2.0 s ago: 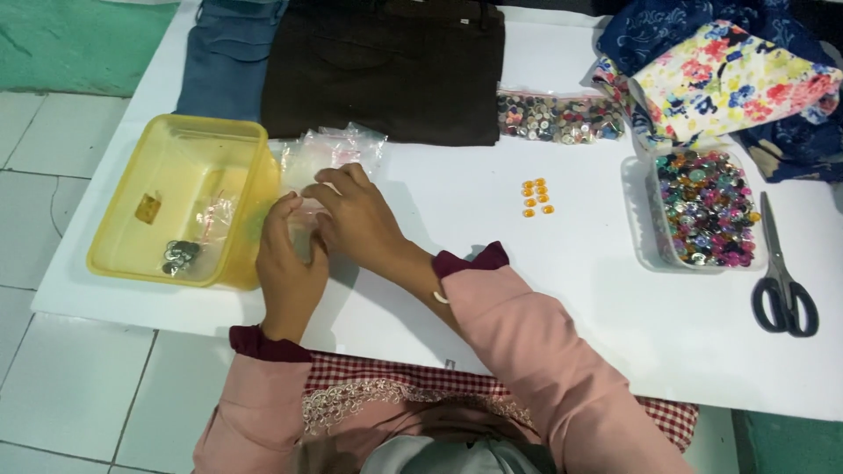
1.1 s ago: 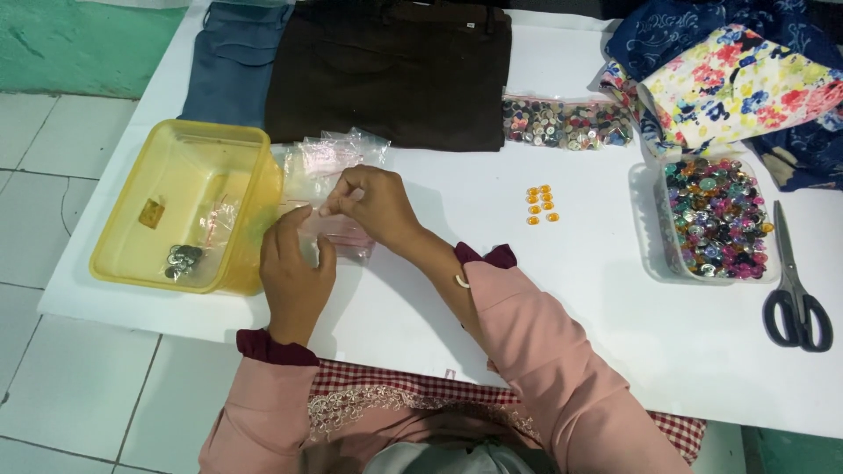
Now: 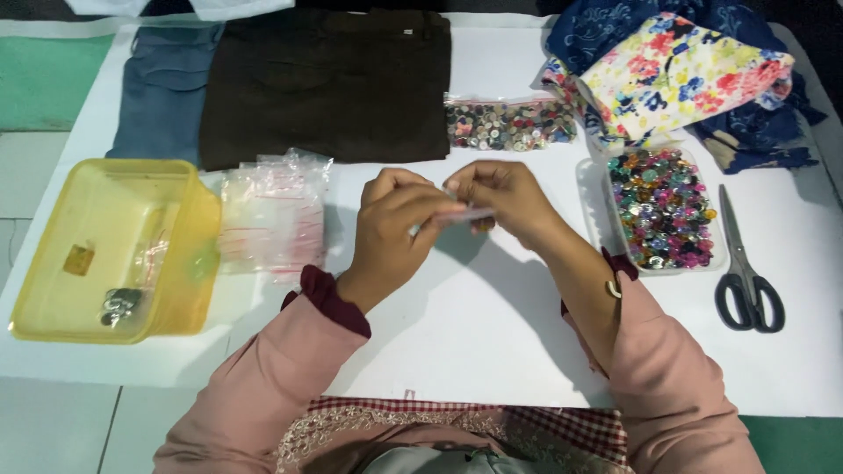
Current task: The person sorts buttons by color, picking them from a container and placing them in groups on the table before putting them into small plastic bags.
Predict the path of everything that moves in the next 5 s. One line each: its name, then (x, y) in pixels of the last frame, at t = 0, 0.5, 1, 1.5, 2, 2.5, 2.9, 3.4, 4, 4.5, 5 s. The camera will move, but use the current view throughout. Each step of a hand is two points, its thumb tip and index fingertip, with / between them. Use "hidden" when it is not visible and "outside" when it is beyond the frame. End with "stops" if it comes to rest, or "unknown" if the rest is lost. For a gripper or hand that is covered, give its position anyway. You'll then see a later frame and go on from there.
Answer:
small clear zip bag: (461, 215) (454, 185) (456, 206) (453, 199) (452, 198) stops
orange button: hidden hidden hidden hidden hidden (481, 174) (451, 191) hidden hidden hidden hidden
orange button: (481, 205) (481, 205) (481, 205) (481, 205) (481, 205) (481, 205) (481, 205) (481, 205) (472, 188) (462, 169) hidden
left hand: (456, 210)/(463, 210) (441, 191)/(439, 195) (482, 216)/(467, 173) (463, 204)/(454, 175) (471, 204)/(455, 171) (469, 202)/(455, 163) (465, 201)/(454, 165) (466, 202)/(453, 160) (468, 203)/(451, 157) (471, 205)/(455, 168) (472, 202)/(455, 158)
right hand: (450, 185)/(451, 193) (460, 192)/(458, 182) (471, 196)/(460, 191) (474, 178)/(471, 169) (492, 192)/(481, 183) (489, 178)/(481, 165) (459, 192)/(448, 174) (490, 193)/(484, 182) (489, 208)/(486, 207) (457, 172)/(454, 158) (484, 167)/(483, 155)

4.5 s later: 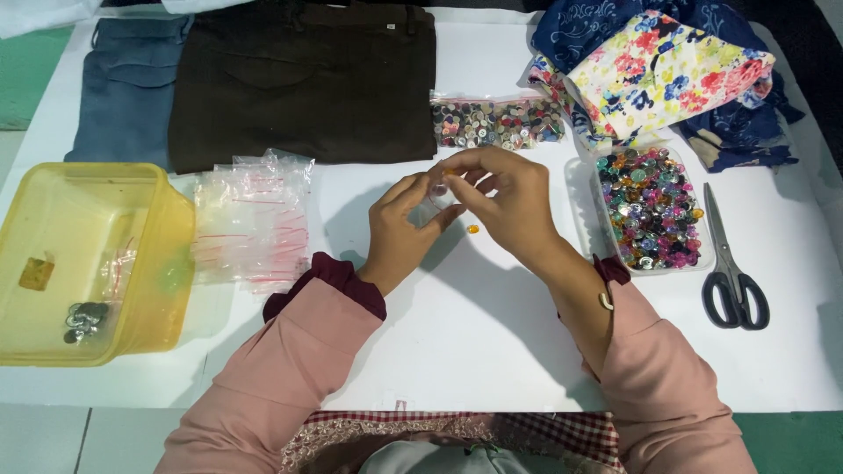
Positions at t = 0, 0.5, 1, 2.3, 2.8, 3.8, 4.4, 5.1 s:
small clear zip bag: (435, 199) (436, 197) (436, 197) (436, 199) (436, 199) (437, 196) (445, 213) (396, 215)
left hand: (460, 208)/(443, 170) (460, 205)/(443, 161) (459, 206)/(443, 160) (458, 206)/(442, 160) (458, 206)/(442, 160) (453, 206)/(440, 160) (437, 201)/(441, 197) (380, 190)/(379, 189)
right hand: (446, 175)/(443, 161) (472, 169)/(471, 157) (489, 209)/(485, 200) (496, 231)/(486, 220) (483, 231)/(473, 222) (464, 202)/(448, 188) (444, 188)/(446, 153) (399, 230)/(399, 211)

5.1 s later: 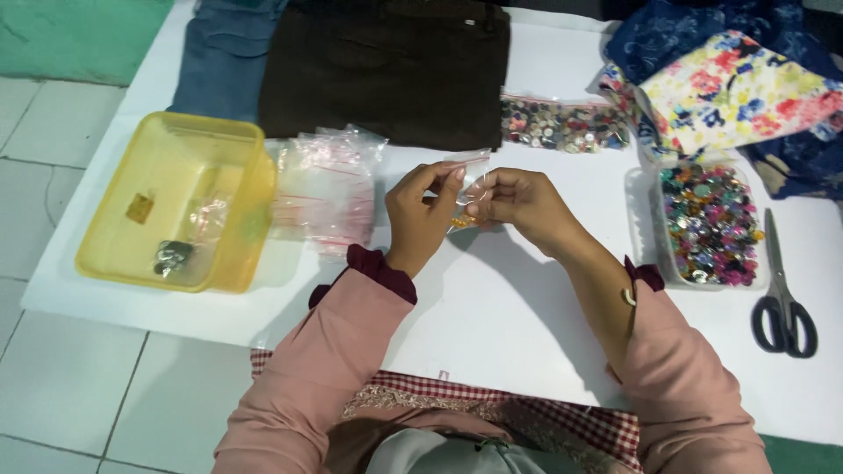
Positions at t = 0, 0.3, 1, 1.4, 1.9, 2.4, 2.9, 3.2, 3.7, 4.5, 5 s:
small clear zip bag: (466, 195) (355, 200) (201, 268) (204, 258) (207, 245) (207, 245) hidden hidden hidden hidden hidden
left hand: (459, 169)/(456, 169) (332, 185)/(320, 168) (127, 256)/(126, 233) (164, 273)/(169, 271) (173, 202)/(185, 195) (489, 164)/(495, 154) (663, 211)/(676, 203) (709, 228)/(722, 214) (706, 227)/(715, 213) (711, 227)/(713, 217) (670, 214)/(665, 202)
right hand: (466, 210)/(467, 193) (363, 194)/(366, 192) (206, 250)/(198, 251) (206, 256)/(203, 252) (220, 191)/(221, 196) (510, 207)/(505, 196) (757, 213)/(749, 196) (748, 224)/(740, 205) (729, 227)/(726, 214) (755, 236)/(755, 221) (744, 230)/(749, 217)

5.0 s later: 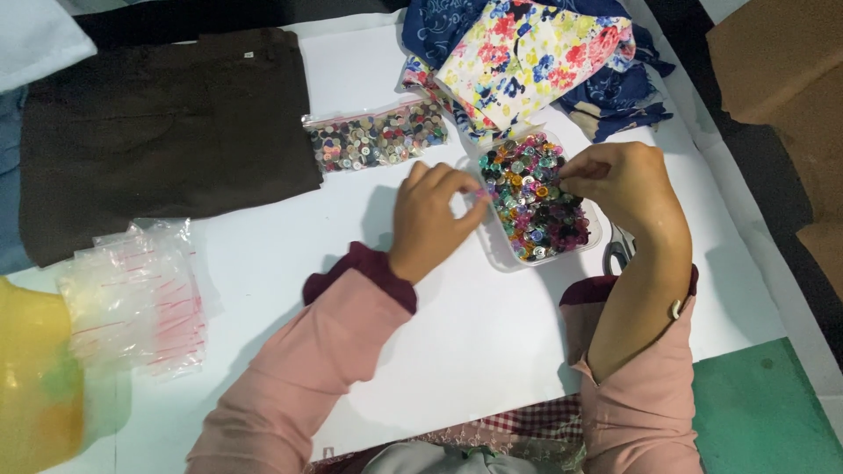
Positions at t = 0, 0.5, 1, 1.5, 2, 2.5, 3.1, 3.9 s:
pink button: (485, 196) (378, 220) stops
pink button: (558, 180) (394, 219) stops
pink button: hidden hidden hidden hidden hidden (521, 226) (481, 222) (376, 221)
pink button: hidden hidden hidden hidden hidden hidden (531, 175) (395, 217)
left hand: (487, 200)/(476, 191) (374, 225)/(372, 220) (376, 226)/(376, 208) (467, 226)/(473, 215) (519, 239)/(521, 224) (518, 234)/(522, 222) (480, 229)/(482, 222) (377, 233)/(374, 221)
right hand: (562, 189)/(562, 175) (405, 232)/(393, 218) (407, 221)/(392, 203) (570, 186)/(570, 174) (565, 221)/(562, 203) (556, 226)/(556, 209) (527, 187)/(534, 172) (405, 230)/(402, 213)

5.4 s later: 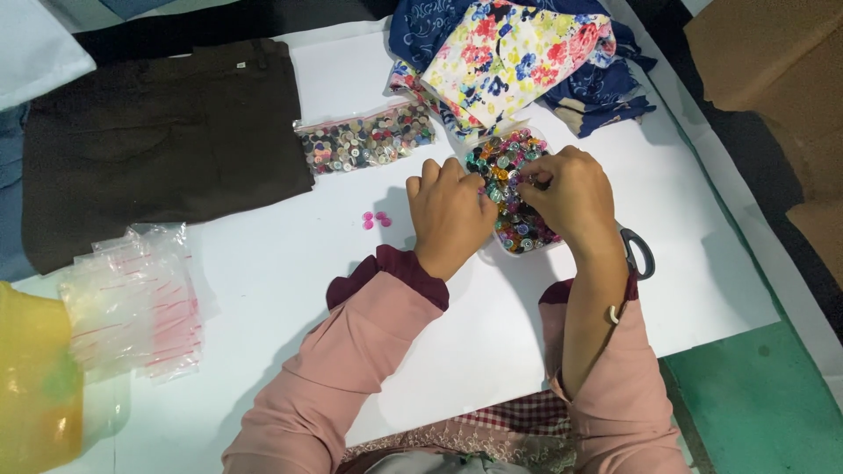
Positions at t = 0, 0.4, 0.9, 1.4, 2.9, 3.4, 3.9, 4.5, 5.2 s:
pink button: hidden (483, 193) (405, 200) (368, 238) stops
pink button: hidden (519, 180) (445, 184) (393, 231) (384, 230) stops
pink button: hidden hidden hidden hidden hidden hidden (485, 204) (361, 242) (354, 250)
pink button: hidden hidden hidden hidden hidden hidden (556, 206) (391, 239) (381, 242)
left hand: (478, 197)/(477, 190) (480, 197)/(479, 191) (406, 205)/(402, 202) (366, 244)/(364, 241) (504, 218)/(510, 206) (504, 212)/(511, 206) (483, 206)/(492, 196) (359, 250)/(357, 247) (236, 290)/(225, 283)
right hand: (526, 189)/(526, 174) (524, 190)/(524, 177) (451, 189)/(447, 180) (400, 238)/(399, 231) (573, 230)/(565, 214) (564, 228)/(561, 213) (560, 210)/(565, 198) (400, 243)/(401, 235) (327, 262)/(327, 251)

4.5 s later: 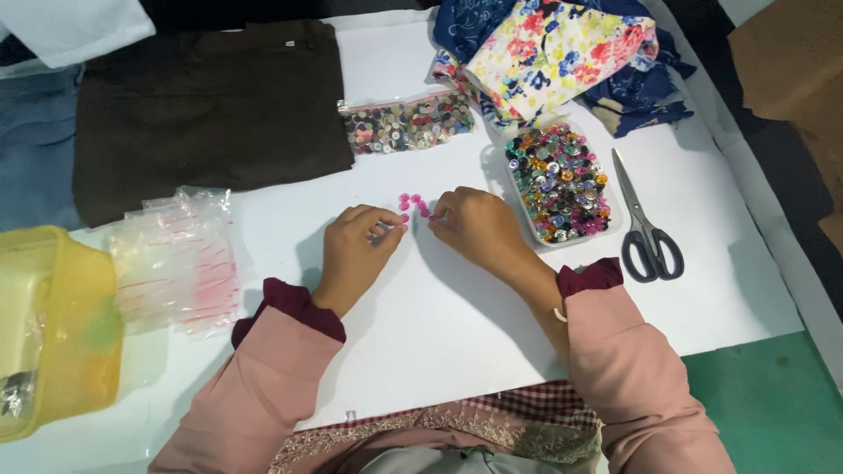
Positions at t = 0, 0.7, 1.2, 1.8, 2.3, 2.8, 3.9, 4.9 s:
small clear zip bag: hidden hidden hidden (163, 303) (163, 310) (269, 261) (349, 199) (337, 206)
left hand: (400, 228)/(399, 225) (289, 252)/(283, 242) (140, 313)/(63, 283) (143, 314)/(111, 278) (133, 315)/(114, 282) (268, 291)/(260, 263) (365, 204)/(335, 189) (360, 205)/(333, 178)
right hand: (440, 225)/(441, 217) (371, 236)/(372, 225) (170, 281)/(147, 273) (201, 311)/(186, 292) (179, 306)/(174, 301) (270, 212)/(271, 210) (366, 188)/(354, 182) (415, 193)/(402, 187)

